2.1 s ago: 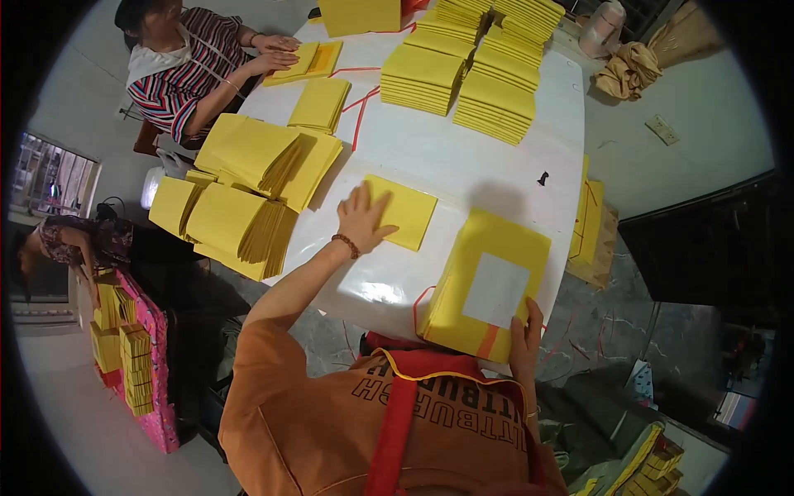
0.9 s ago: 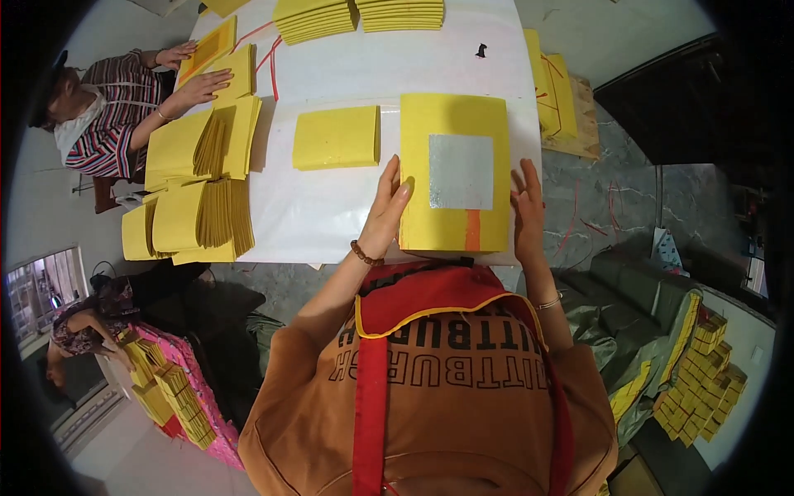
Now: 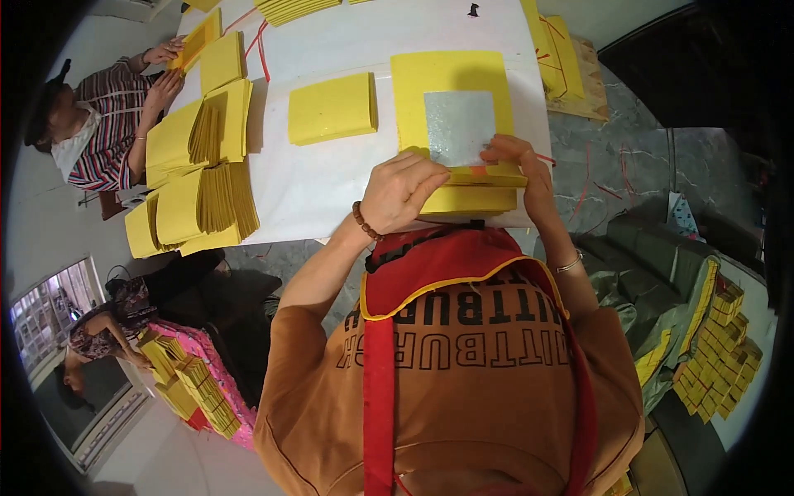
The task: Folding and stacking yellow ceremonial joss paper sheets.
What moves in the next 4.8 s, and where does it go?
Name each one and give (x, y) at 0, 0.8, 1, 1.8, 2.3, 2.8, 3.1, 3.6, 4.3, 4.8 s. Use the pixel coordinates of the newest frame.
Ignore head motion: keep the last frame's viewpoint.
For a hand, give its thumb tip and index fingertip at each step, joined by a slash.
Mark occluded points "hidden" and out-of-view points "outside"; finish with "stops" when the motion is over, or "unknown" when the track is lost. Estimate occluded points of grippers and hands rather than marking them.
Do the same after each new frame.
yellow joss paper sheet with silver foil: (453, 128) (455, 131) (455, 127) (459, 145) (469, 150) (456, 130) (453, 131) (458, 130) (453, 133) (316, 87)
left hand: (443, 180)/(442, 175) (433, 175)/(435, 178) (433, 175)/(433, 178) (418, 175)/(429, 155) (417, 162)/(415, 153) (412, 143)/(407, 139) (408, 141)/(389, 115) (466, 168)/(467, 129) (461, 171)/(476, 137) (318, 111)/(330, 81)
right hand: (526, 151)/(496, 143) (515, 166)/(494, 146) (510, 169)/(493, 146) (497, 169)/(506, 133) (490, 185)/(487, 169) (493, 157)/(493, 131) (495, 154)/(494, 132) (494, 161)/(500, 135) (509, 164)/(506, 136) (540, 146)/(531, 129)

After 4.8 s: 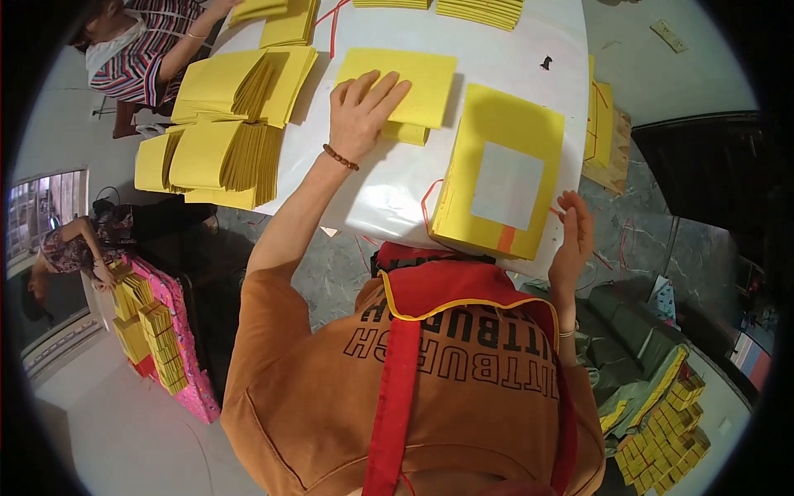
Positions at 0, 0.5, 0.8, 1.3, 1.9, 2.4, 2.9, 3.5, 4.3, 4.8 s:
yellow joss paper sheet with silver foil: (399, 86) (394, 103) stops
yellow joss paper sheet with silver foil: (501, 172) (501, 172) (501, 172) (501, 172) (501, 173) (504, 168) (504, 167) (502, 168) (494, 212) (499, 184)
left hand: (383, 107)/(407, 83) (381, 130)/(406, 105) (384, 141)/(406, 111) (393, 141)/(419, 110) (466, 244)/(491, 206) (474, 216)/(476, 212) (471, 207)/(472, 206) (469, 205)/(468, 206) (439, 230)/(461, 219) (460, 179)/(457, 171)
right hand: (571, 211)/(568, 194) (559, 211)/(556, 198) (557, 211)/(554, 199) (551, 217)/(552, 203) (537, 218)/(540, 205) (553, 217)/(531, 216) (555, 214)/(536, 206) (549, 216)/(535, 207) (515, 254)/(520, 236) (530, 213)/(539, 192)

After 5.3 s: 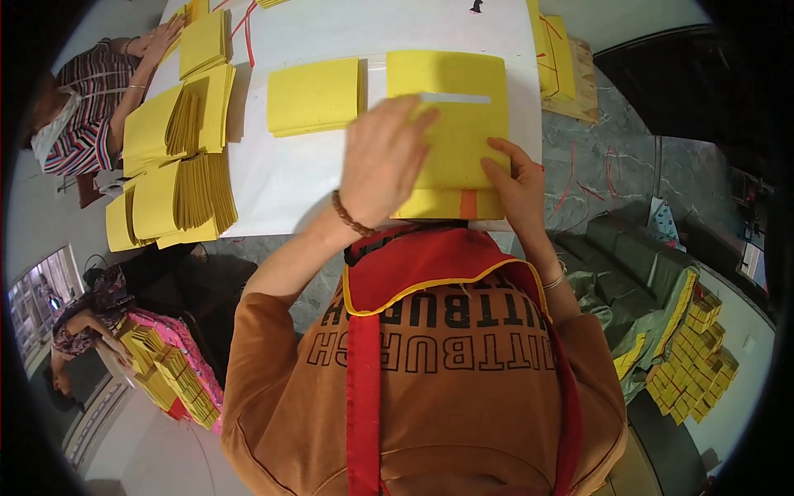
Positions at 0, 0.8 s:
left hand: (425, 151)/(429, 108) (450, 188)/(465, 147)
right hand: (485, 163)/(487, 142) (460, 211)/(468, 168)

